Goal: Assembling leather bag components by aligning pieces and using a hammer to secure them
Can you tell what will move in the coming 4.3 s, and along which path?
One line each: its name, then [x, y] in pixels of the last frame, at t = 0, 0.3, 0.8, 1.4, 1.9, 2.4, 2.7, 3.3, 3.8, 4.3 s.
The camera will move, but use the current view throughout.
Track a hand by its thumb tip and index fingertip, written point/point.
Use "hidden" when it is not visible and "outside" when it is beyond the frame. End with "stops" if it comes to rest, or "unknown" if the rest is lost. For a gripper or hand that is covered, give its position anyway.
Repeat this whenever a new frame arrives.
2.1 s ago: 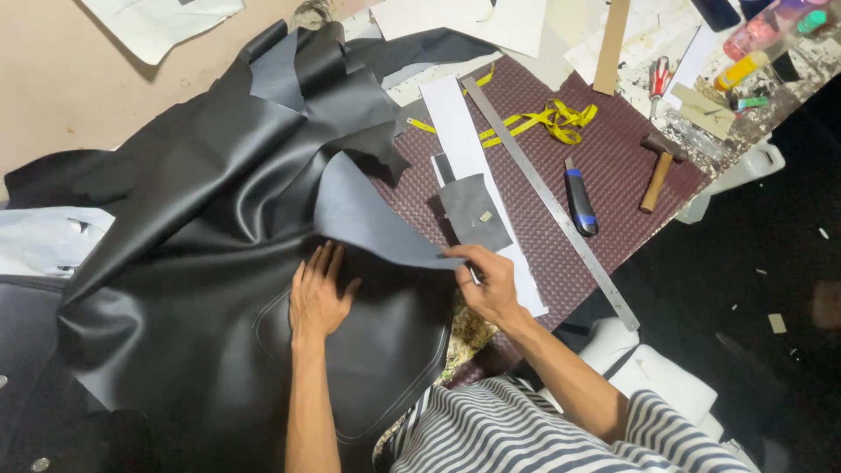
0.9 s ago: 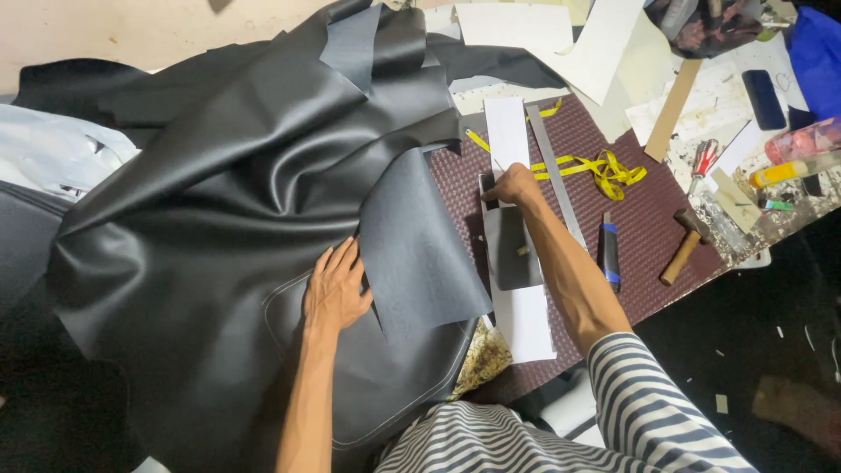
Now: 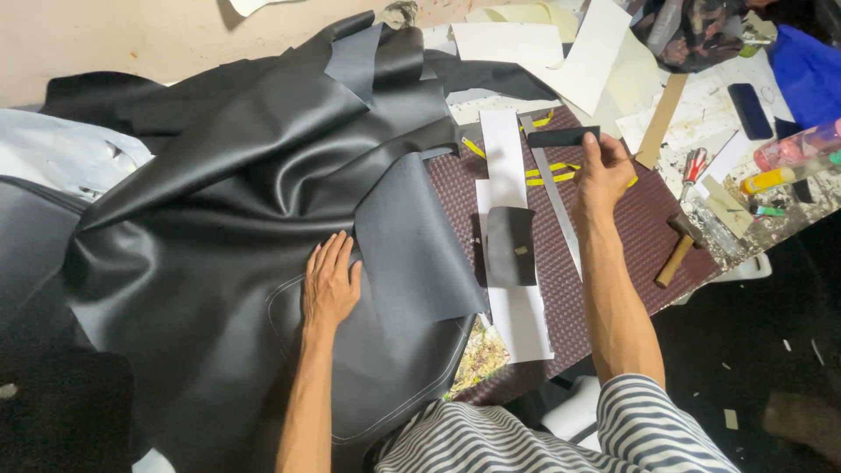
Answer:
black stitched leather strap: [562, 137] [451, 259] [362, 322] [379, 342] [370, 358] [363, 364] [368, 361] [361, 362] [367, 360] [366, 380]
wooden-handled hammer: [679, 247] [679, 247] [679, 247] [679, 247] [679, 247] [679, 247] [679, 247] [681, 254] [692, 247] [605, 287]
thin wooden stick: hidden hidden hidden hidden [567, 273] [547, 286] stops
left hand: [356, 266]/[351, 240] [378, 284]/[382, 263] [371, 332]/[374, 308] [345, 344]/[322, 335] [339, 378]/[326, 380] [333, 389]/[318, 384] [349, 388]/[328, 376] [369, 368]/[363, 353] [379, 369]/[368, 353] [380, 383]/[378, 374]
right hand: [586, 136]/[591, 136] [483, 269]/[491, 263] [429, 351]/[421, 332] [440, 342]/[441, 329] [556, 283]/[562, 273] [600, 268]/[616, 256] [633, 256]/[643, 260] [666, 277]/[679, 279] [685, 251]/[673, 260] [594, 297]/[587, 313]

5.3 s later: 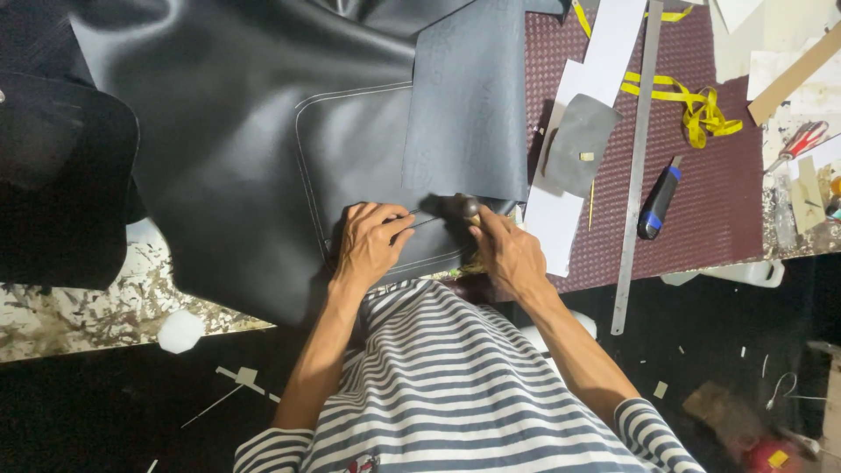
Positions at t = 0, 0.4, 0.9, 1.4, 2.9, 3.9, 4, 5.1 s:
wooden-handled hammer: [476, 226] [464, 227] [483, 225] [501, 231] [458, 226] [458, 230] [451, 234] [443, 224]
right hand: [473, 230]/[476, 207] [465, 233]/[468, 209] [477, 228]/[484, 207] [485, 228]/[491, 211] [461, 231]/[461, 207] [461, 233]/[464, 215] [457, 235]/[459, 213] [451, 227]/[453, 203]

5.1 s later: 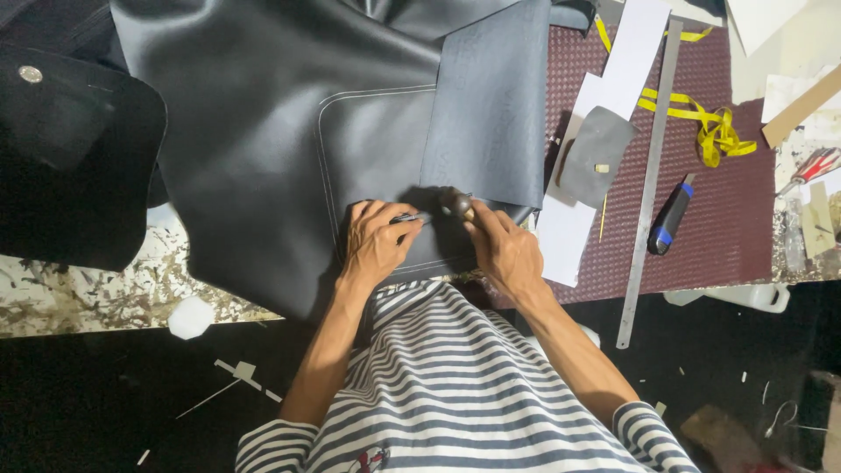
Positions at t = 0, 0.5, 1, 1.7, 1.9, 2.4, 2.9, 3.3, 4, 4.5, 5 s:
wooden-handled hammer: [469, 219] [468, 229] [460, 231] [452, 224] [457, 225] [446, 232] [445, 229] [449, 222] [457, 221] [468, 218] [481, 219]
left hand: [417, 229]/[421, 227] [415, 229]/[422, 227] [412, 231]/[412, 224] [407, 233]/[396, 194] [406, 234]/[392, 190] stops
right hand: [468, 227]/[471, 204] [470, 235]/[471, 213] [462, 237]/[460, 214] [455, 236]/[452, 212] [455, 234]/[455, 213] [449, 241]/[446, 220] [448, 239]/[445, 219] [451, 233]/[448, 211] [460, 231]/[458, 208] [469, 228]/[469, 205] [481, 229]/[482, 207]

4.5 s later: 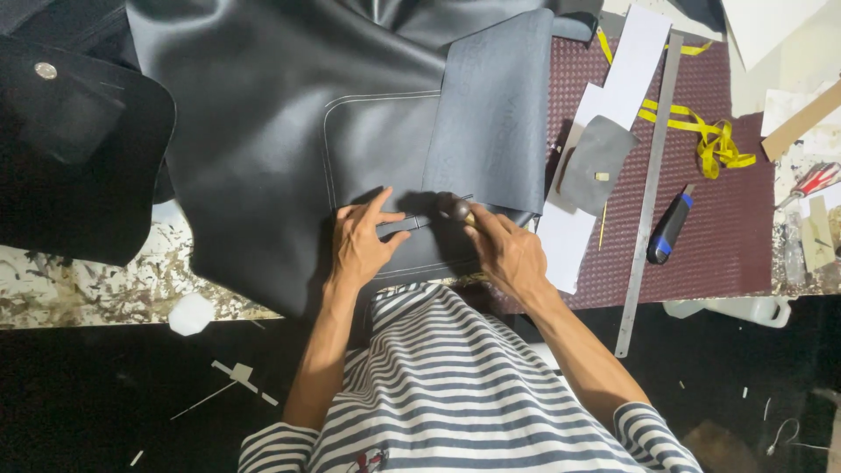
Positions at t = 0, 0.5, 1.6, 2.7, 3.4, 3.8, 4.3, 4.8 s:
black stitched leather strap: [415, 221] [416, 221] [418, 220] [456, 200] [450, 206] stops
wooden-handled hammer: [469, 222] [481, 223] [501, 218] [489, 224] [476, 215] [478, 223] [477, 222] [468, 217]
left hand: [406, 236]/[393, 190] [407, 236]/[394, 191] [407, 236]/[396, 194] [441, 222]/[435, 183] [414, 227]/[406, 192] stops
right hand: [470, 231]/[470, 209] [481, 233]/[482, 211] [497, 222]/[500, 203] [487, 231]/[492, 210] [474, 223]/[477, 202] [473, 229]/[477, 209] [472, 228]/[476, 207] [469, 228]/[468, 205]

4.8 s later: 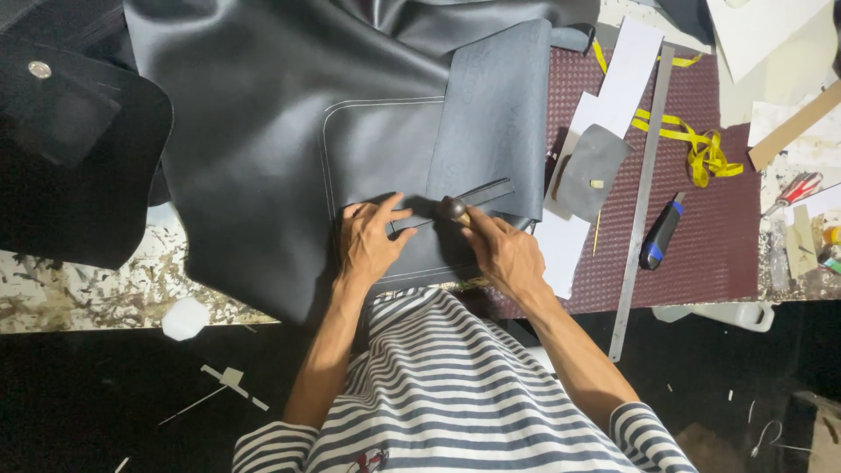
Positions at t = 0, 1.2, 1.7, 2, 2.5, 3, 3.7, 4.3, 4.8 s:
wooden-handled hammer: [467, 222] [462, 222] [455, 222] [451, 220] [462, 216] [449, 225] [441, 226] stops
left hand: [414, 230]/[405, 195] [400, 235]/[390, 199] [400, 234]/[389, 199] [400, 235]/[390, 200] [400, 235]/[390, 201] [400, 235]/[389, 200] [401, 236]/[390, 200] [401, 235]/[390, 198] [394, 233]/[384, 202]
right hand: [467, 232]/[467, 210] [462, 233]/[460, 210] [457, 232]/[455, 211] [458, 232]/[454, 208] [465, 228]/[461, 204] [452, 236]/[449, 214] [444, 237]/[440, 215] [446, 240]/[441, 218] [439, 239]/[435, 216]

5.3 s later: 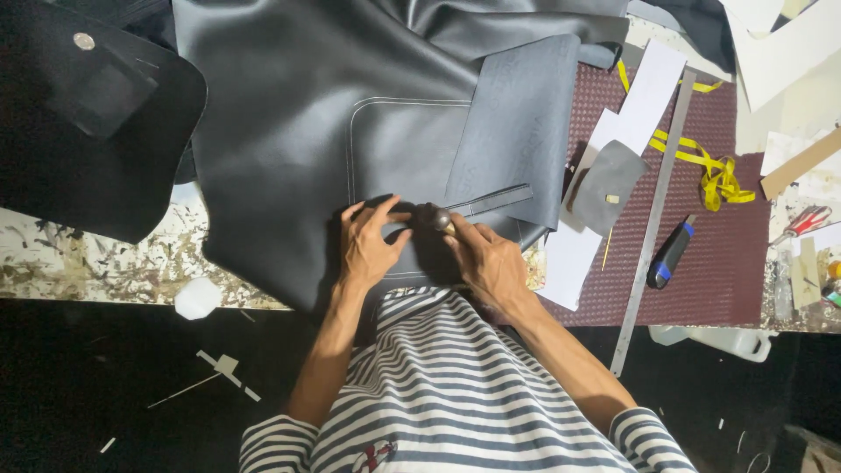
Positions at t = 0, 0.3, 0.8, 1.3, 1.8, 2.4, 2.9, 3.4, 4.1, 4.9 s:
black stitched leather strap: [468, 208] [468, 209] [468, 209] [468, 210] [467, 210] [467, 209] [466, 209] [468, 209] [445, 212] [447, 213]
wooden-handled hammer: [452, 233] [439, 233] [441, 228] [440, 237] [440, 239] [449, 229] [457, 225] [475, 224] [460, 226] [474, 224]
left hand: [408, 231]/[403, 198] [390, 223]/[393, 195] [387, 223]/[390, 194] [387, 221]/[390, 195] [387, 222]/[390, 195] [409, 232]/[404, 197] [413, 232]/[403, 194] [415, 230]/[404, 193] [401, 232]/[396, 195] [403, 232]/[395, 198]
right hand: [449, 241]/[448, 219] [445, 244]/[442, 223] [448, 239]/[443, 215] [445, 247]/[442, 227] [445, 247]/[443, 225] [449, 241]/[448, 219] [461, 237]/[458, 215] [477, 235]/[478, 214] [458, 236]/[459, 216] [476, 234]/[477, 214]

